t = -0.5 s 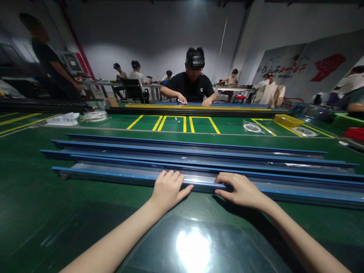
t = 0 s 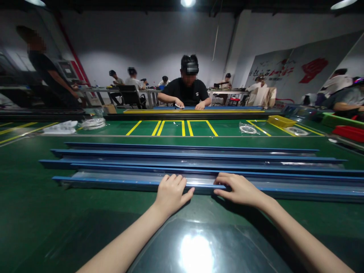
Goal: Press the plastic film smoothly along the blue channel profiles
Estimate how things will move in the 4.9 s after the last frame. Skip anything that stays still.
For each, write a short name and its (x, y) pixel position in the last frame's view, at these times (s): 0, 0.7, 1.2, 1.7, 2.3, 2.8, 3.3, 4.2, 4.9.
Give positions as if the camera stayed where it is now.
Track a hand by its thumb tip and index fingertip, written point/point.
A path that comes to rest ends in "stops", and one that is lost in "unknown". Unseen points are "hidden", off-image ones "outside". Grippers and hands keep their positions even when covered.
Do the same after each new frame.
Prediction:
blue channel profile with plastic film: (202, 185) (200, 184) (213, 185) (231, 186) stops
left hand: (192, 187)/(184, 188) (191, 188)/(186, 186) (190, 189)/(190, 183) (193, 187)/(187, 179) (193, 187)/(185, 185) stops
right hand: (216, 191)/(215, 188) (201, 190)/(204, 189) (216, 191)/(217, 190) (230, 190)/(233, 190) (213, 190)/(217, 190) (213, 190)/(206, 181) stops

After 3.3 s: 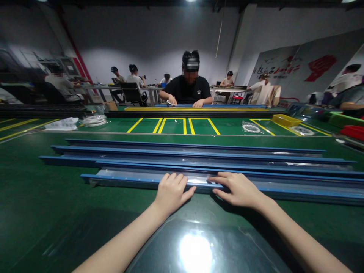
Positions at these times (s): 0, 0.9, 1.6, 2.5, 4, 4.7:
right hand: (214, 189)/(208, 181) (214, 190)/(208, 181) (214, 190)/(208, 181) (214, 190)/(208, 182) (216, 191)/(217, 192) (215, 191)/(215, 190)

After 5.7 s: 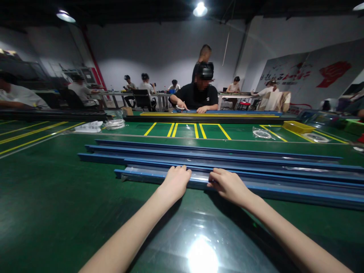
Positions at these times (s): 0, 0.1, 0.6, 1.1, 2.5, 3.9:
blue channel profile with plastic film: (245, 187) (245, 188) (258, 193) (261, 192) (258, 190) (256, 190)
left hand: (183, 179)/(189, 179) (184, 180)/(188, 180) (201, 192)/(194, 186) (199, 193)/(192, 186) (179, 188)/(174, 186) (157, 174)/(159, 172)
right hand: (209, 183)/(212, 184) (211, 183)/(214, 185) (231, 189)/(233, 192) (218, 192)/(216, 189) (213, 192)/(208, 190) (212, 192)/(207, 190)

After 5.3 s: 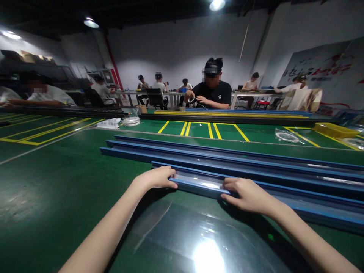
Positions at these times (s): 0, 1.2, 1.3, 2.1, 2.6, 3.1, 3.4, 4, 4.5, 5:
blue channel profile with plastic film: (279, 202) (253, 194) (252, 194) (253, 194) (260, 197) (290, 204) (296, 205) (290, 204) (268, 199) (238, 193)
left hand: (177, 188)/(174, 181) (158, 180)/(165, 178) (157, 180)/(164, 177) (160, 182)/(167, 175) (176, 187)/(173, 183) (205, 195)/(201, 191) (235, 197)/(230, 189) (275, 191)/(262, 188) (238, 183)/(232, 182) (202, 176)/(202, 173)
right hand: (224, 195)/(225, 198) (180, 185)/(184, 189) (180, 185)/(184, 189) (181, 189)/(182, 187) (188, 189)/(188, 188) (274, 199)/(269, 191) (301, 196)/(293, 189) (305, 189)/(299, 193) (292, 192)/(282, 190) (302, 191)/(298, 194)

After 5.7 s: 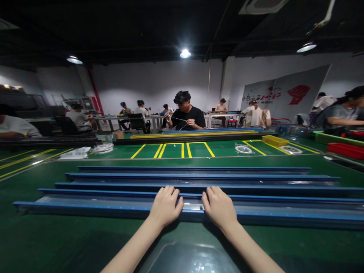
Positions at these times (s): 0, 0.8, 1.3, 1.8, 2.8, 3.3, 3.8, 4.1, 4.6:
blue channel profile with plastic film: (193, 208) (193, 199) (192, 196) (191, 191) (193, 188) stops
blue channel profile with plastic film: (192, 172) (192, 172) (192, 172) (192, 172) (196, 171) (198, 172) (199, 172) (199, 157) (198, 178)
left hand: (182, 197)/(180, 197) (175, 191)/(175, 187) (175, 189)/(174, 186) (173, 184)/(172, 181) (186, 165)/(186, 162) (195, 166)/(189, 161) (195, 166)/(189, 160) (192, 155)/(186, 146) (191, 182)/(184, 163)
right hand: (205, 193)/(206, 199) (207, 191)/(206, 188) (205, 188)/(206, 186) (201, 183)/(203, 182) (205, 167)/(205, 162) (201, 167)/(204, 163) (200, 165)/(207, 162) (199, 153)/(208, 147) (204, 181)/(216, 171)

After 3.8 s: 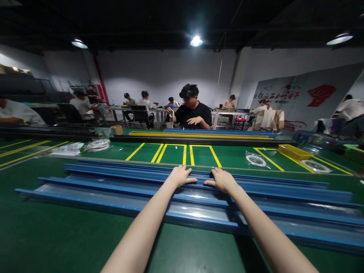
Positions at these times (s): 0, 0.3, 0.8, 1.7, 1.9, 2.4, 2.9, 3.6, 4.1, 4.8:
blue channel profile with plastic film: (199, 212) (199, 212) (199, 212) (199, 212) (199, 212) (199, 212) (199, 212) (199, 212) (199, 212) (187, 205)
blue channel profile with plastic film: (200, 179) (202, 166) (199, 228) (182, 265) (177, 259) (166, 261) (141, 261) (100, 256) (98, 250) (112, 237)
left hand: (196, 179)/(190, 170) (194, 170)/(188, 156) (190, 221)/(183, 185) (167, 265)/(165, 223) (166, 265)/(164, 228) (181, 242)/(181, 232) (136, 241)/(143, 228) (184, 248)/(184, 235) (178, 242)/(181, 232) (155, 199)/(156, 187)
right hand: (203, 179)/(211, 175) (204, 169)/(215, 161) (209, 223)/(225, 203) (183, 272)/(203, 244) (182, 271)/(202, 244) (191, 265)/(199, 232) (280, 263)/(278, 266) (200, 238)/(201, 245) (243, 235)/(241, 237) (221, 211)/(228, 210)

